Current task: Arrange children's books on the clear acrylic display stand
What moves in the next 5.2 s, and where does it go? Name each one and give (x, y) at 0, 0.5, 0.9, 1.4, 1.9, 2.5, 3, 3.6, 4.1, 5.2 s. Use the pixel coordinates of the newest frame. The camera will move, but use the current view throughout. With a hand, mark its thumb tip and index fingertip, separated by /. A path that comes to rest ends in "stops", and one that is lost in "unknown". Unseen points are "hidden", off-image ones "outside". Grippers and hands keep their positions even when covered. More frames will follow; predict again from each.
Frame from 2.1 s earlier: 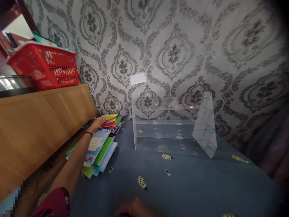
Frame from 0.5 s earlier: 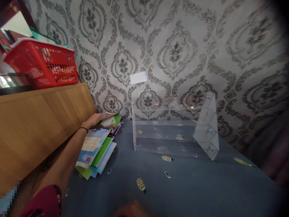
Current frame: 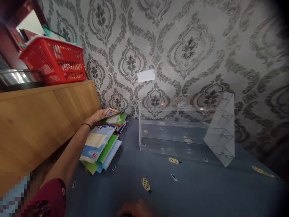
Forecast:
yellow book with red spine: (111, 111) (110, 108) (109, 107) (108, 111) (113, 116) (106, 119) (106, 126) (120, 184) (146, 200) (148, 197)
red and white book: (110, 113) (109, 112) (108, 112) (107, 116) (110, 121) (103, 127) (103, 127) (103, 127) (103, 127) (108, 121)
left hand: (109, 113)/(109, 114) (105, 111)/(105, 110) (103, 110)/(104, 109) (101, 114)/(103, 111) (107, 121)/(107, 119) (102, 119)/(102, 122) (100, 128)/(100, 131) outside/(135, 216) (110, 163)/(113, 161) (115, 126)/(112, 126)
right hand: outside outside outside outside outside outside (119, 207)/(115, 203) (131, 185)/(127, 182) (151, 198)/(153, 192) (157, 196)/(152, 187)

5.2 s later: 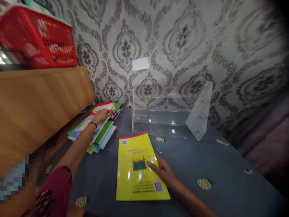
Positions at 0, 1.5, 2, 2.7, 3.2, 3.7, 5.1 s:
yellow book with red spine: (140, 165) (145, 164) (146, 162) (148, 163) (144, 172) (147, 166) (110, 107)
left hand: (111, 113)/(108, 113) (123, 150)/(129, 144) (122, 147)/(127, 145) (122, 148)/(127, 145) (122, 150)/(129, 145) (122, 147)/(124, 140) (94, 115)/(96, 113)
right hand: (147, 162)/(143, 158) (120, 184)/(122, 159) (123, 163)/(121, 151) (151, 153)/(149, 145) (152, 167)/(155, 165) (160, 159)/(157, 160) (115, 109)/(116, 107)

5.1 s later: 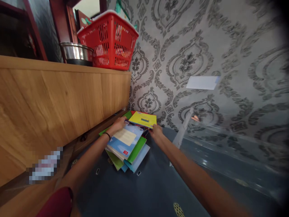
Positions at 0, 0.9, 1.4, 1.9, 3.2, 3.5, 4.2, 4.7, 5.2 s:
blue fairy-tale picture book: (124, 139) (124, 142) (122, 143) (125, 145) outside outside outside outside outside
left hand: (127, 123)/(128, 121) (115, 130)/(118, 130) (114, 130)/(117, 130) (119, 134)/(119, 131) (143, 204)/(153, 194) outside (153, 181)/(162, 180) (156, 182)/(157, 173) (156, 185)/(158, 175)
right hand: (150, 123)/(153, 122) (148, 128)/(151, 125) (134, 137)/(134, 133) (134, 134)/(137, 130) outside/(187, 210) outside/(198, 201) outside/(145, 206) (145, 207)/(155, 177) outside/(202, 201)

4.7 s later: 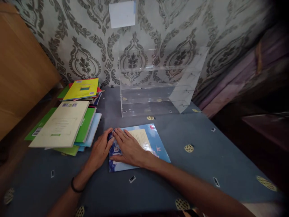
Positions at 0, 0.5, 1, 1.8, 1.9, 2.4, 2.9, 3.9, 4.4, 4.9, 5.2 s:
blue fairy-tale picture book: (138, 146) (137, 147) (140, 146) (139, 147) (139, 147) (137, 148) (137, 149) (138, 149) (140, 147) (145, 164) (145, 168)
left hand: (112, 138)/(112, 130) (112, 139)/(113, 131) (143, 143)/(141, 130) (120, 144)/(119, 133) (121, 144)/(120, 133) (143, 176)/(143, 156) (117, 195)/(118, 175) (126, 176)/(121, 169) (124, 166)/(122, 159) (126, 160)/(114, 170) (125, 136)/(114, 142)
right hand: (108, 160)/(112, 134) (142, 145)/(142, 126) (144, 143)/(143, 127) (128, 179)/(125, 152) (136, 178)/(133, 151) (157, 166)/(153, 145) (146, 181)/(135, 161) (149, 143)/(142, 130) (166, 170)/(155, 145) (174, 166)/(167, 163) (174, 154)/(167, 154)

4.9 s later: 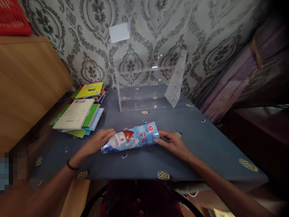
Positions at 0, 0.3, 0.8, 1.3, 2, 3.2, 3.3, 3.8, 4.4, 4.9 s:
blue fairy-tale picture book: (131, 137) (131, 139) (134, 138) (134, 138) (133, 139) (141, 149) (141, 148) (130, 137) (131, 137) (134, 138)
left hand: (116, 132)/(109, 140) (117, 117)/(110, 123) (118, 134)/(118, 127) (117, 134)/(118, 126) (116, 137)/(114, 137) (126, 150)/(124, 140) (127, 152)/(124, 140) (121, 132)/(121, 129) (121, 128)/(122, 124) (121, 129)/(121, 127)
right hand: (152, 138)/(151, 141) (151, 128)/(150, 133) (150, 129)/(156, 133) (110, 138)/(115, 124) (154, 136)/(148, 132) (151, 141)/(148, 131) (156, 145)/(151, 135) (134, 127)/(129, 124) (137, 131)/(136, 122) (143, 145)/(146, 133)

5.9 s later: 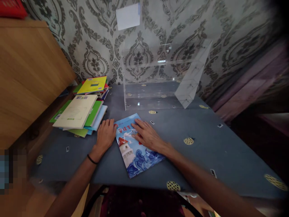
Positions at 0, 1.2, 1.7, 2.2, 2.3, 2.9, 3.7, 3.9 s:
blue fairy-tale picture book: (136, 143) (133, 123) (136, 134) (136, 135) (136, 135) (134, 135) (133, 137) (133, 137)
left hand: (115, 125)/(114, 121) (120, 115)/(123, 115) (126, 121)/(130, 121) (128, 121)/(135, 122) (128, 121)/(135, 122) (122, 124)/(121, 123) (127, 107)/(126, 107) (126, 108)/(126, 107)
right hand: (132, 134)/(130, 124) (146, 119)/(142, 120) (144, 119)/(144, 121) (141, 120)/(138, 123) (142, 119)/(138, 122) (145, 120)/(147, 123) (187, 105)/(185, 102) (187, 106)/(185, 103)

